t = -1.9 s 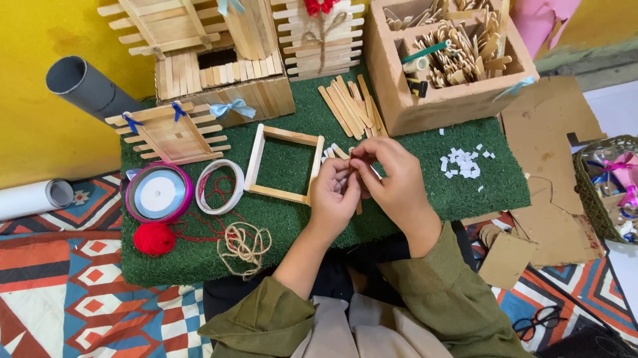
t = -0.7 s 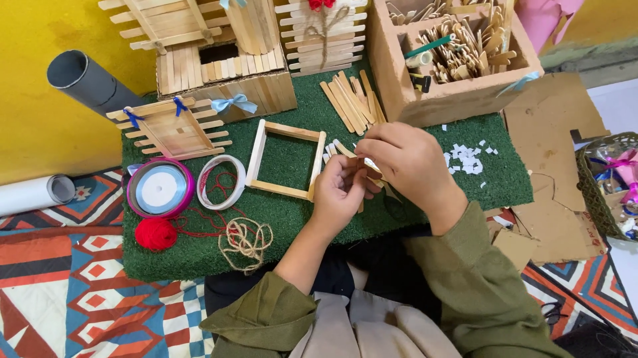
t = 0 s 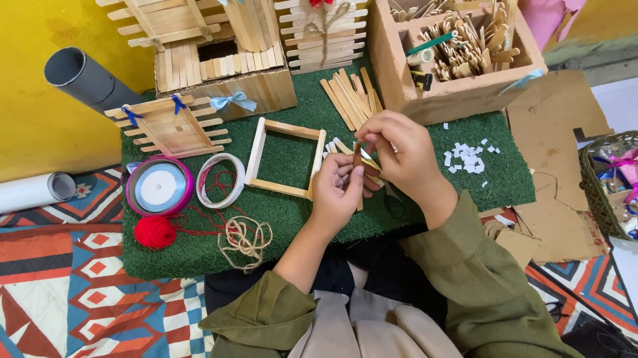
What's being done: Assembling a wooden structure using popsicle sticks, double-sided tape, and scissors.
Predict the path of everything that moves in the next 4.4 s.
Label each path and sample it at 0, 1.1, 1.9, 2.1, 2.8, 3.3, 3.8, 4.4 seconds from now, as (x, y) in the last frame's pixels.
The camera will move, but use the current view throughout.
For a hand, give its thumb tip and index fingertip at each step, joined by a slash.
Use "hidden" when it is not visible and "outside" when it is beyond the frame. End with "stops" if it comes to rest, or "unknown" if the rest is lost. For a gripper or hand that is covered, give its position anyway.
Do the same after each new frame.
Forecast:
wooden popsicle stick: (359, 174) (362, 174) (357, 172) (361, 166) (361, 167) (362, 168) (366, 169) (388, 153)
left hand: (358, 166)/(360, 160) (365, 168)/(358, 156) (354, 164)/(357, 160) (354, 162)/(356, 158) (351, 162)/(347, 152) (363, 170)/(353, 156) (367, 171)/(355, 154) (373, 176)/(363, 151)
right hand: (368, 126)/(360, 140) (366, 145)/(364, 141) (358, 146)/(355, 148) (376, 140)/(363, 120) (374, 182)/(368, 174) (384, 189)/(385, 182) (397, 188)/(393, 185) (410, 176)/(408, 175)

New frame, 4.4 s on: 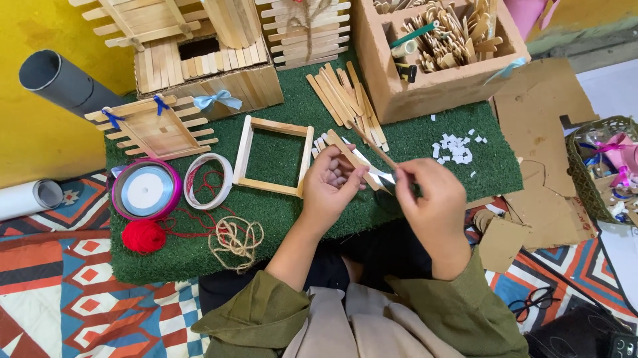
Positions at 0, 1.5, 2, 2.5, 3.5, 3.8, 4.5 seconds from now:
white double-sided tape roll: (207, 181) (207, 181) (207, 181) (198, 175) (239, 222) (315, 237) (326, 241)
black-handled scissors: (379, 175) (379, 175) (379, 175) (364, 177) (420, 190) (368, 234) (357, 240)
wooden popsicle stick: (353, 160) (350, 153) (333, 176) stops
left hand: (362, 171)/(352, 146) (349, 167)/(311, 133) (265, 199)/(261, 185) (216, 194)/(214, 170) (243, 246)/(214, 216) (315, 254)/(315, 228) (327, 261)/(335, 237)
right hand: (398, 170)/(396, 169) (371, 187)/(372, 178) (355, 202)/(350, 198) (389, 197)/(393, 186) (447, 229)/(432, 188) (394, 266)/(381, 229) (402, 254)/(377, 231)

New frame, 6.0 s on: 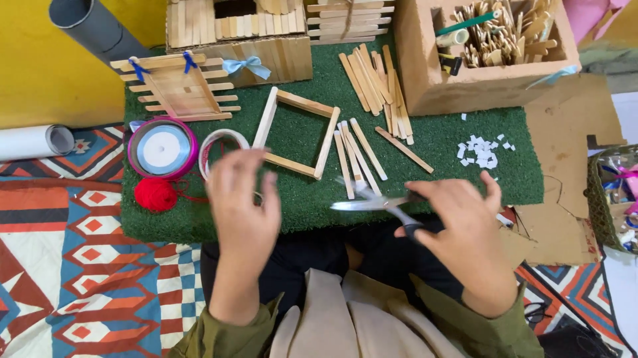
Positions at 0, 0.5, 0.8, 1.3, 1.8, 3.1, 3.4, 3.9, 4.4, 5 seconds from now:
black-handled scissors: (385, 204) (376, 220) (412, 188) (414, 175) stops
wooden popsicle stick: (363, 162) (363, 162) (363, 162) (363, 162) (363, 162) (324, 216) (316, 216) (314, 207) (322, 197) (323, 198)
left hand: (271, 179)/(266, 152) (339, 218)/(343, 209) (322, 213)/(322, 205) (345, 227)/(351, 214) (355, 242)/(364, 225) (350, 222)/(347, 215) (339, 216)/(345, 211) (342, 210)/(344, 215) (345, 205)/(348, 209) (348, 208)/(347, 213)
right hand: (394, 233)/(411, 186) (408, 237)/(393, 196) (416, 218)/(431, 186) (416, 211)/(433, 189) (402, 207)/(403, 192) (359, 230)/(362, 225) (371, 219)/(368, 216) (363, 215)/(360, 215) (367, 208)/(360, 213) (366, 211)/(360, 217)

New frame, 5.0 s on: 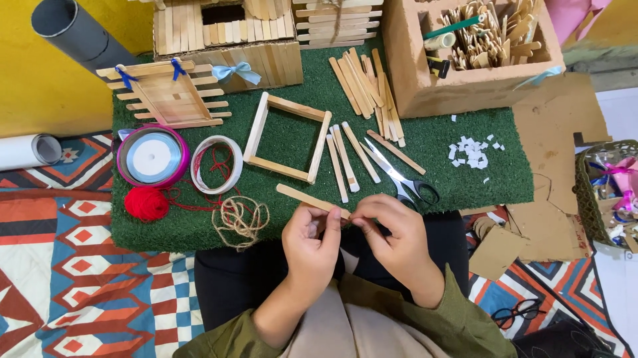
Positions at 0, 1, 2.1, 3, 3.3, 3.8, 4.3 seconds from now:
wooden popsicle stick: (314, 201) (324, 172) (328, 157) (333, 157) (323, 164) (329, 173) (324, 176)
left hand: (338, 210)/(338, 215) (352, 189)/(346, 178) (356, 175)/(344, 169) (355, 181)/(349, 174) (354, 178)/(346, 174) (353, 177)/(350, 167) (351, 173)/(351, 175)
right hand: (356, 212)/(350, 218) (359, 192)/(376, 182) (365, 174)/(361, 173) (358, 183)/(362, 182) (365, 177)/(366, 164) (361, 172)/(359, 172) (356, 177)/(364, 164)

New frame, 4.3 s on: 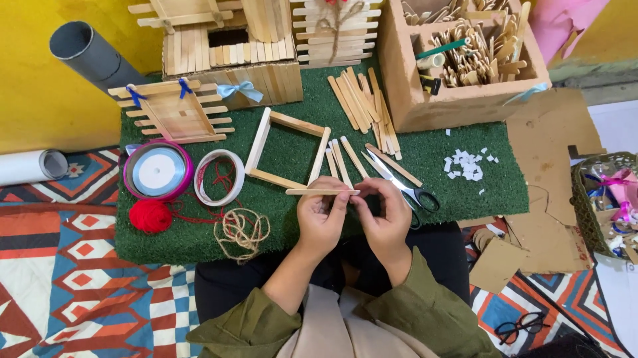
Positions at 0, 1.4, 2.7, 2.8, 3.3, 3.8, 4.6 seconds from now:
wooden popsicle stick: (323, 192) (338, 183) (332, 179) (333, 179) (341, 181) (341, 180) (336, 176)
left hand: (348, 189)/(348, 191) (358, 197)/(352, 193) (357, 196)/(353, 195) (358, 197)/(353, 196) (359, 198)/(355, 196) (361, 198)/(357, 194) (352, 196)/(351, 194)
right hand: (354, 193)/(362, 180) (365, 200)/(360, 202) stops

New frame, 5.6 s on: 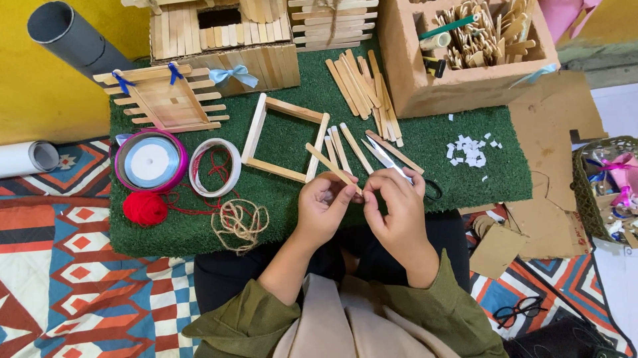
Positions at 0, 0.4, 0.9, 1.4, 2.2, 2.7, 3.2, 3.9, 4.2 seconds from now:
wooden popsicle stick: (333, 168) (330, 171) (328, 176) (330, 170) (344, 165) (345, 163) (336, 165) (344, 160) (344, 162)
right hand: (365, 189)/(365, 196) (360, 194)/(361, 197) (358, 194)/(363, 196) (365, 197)/(369, 188) (354, 200)/(362, 204) stops

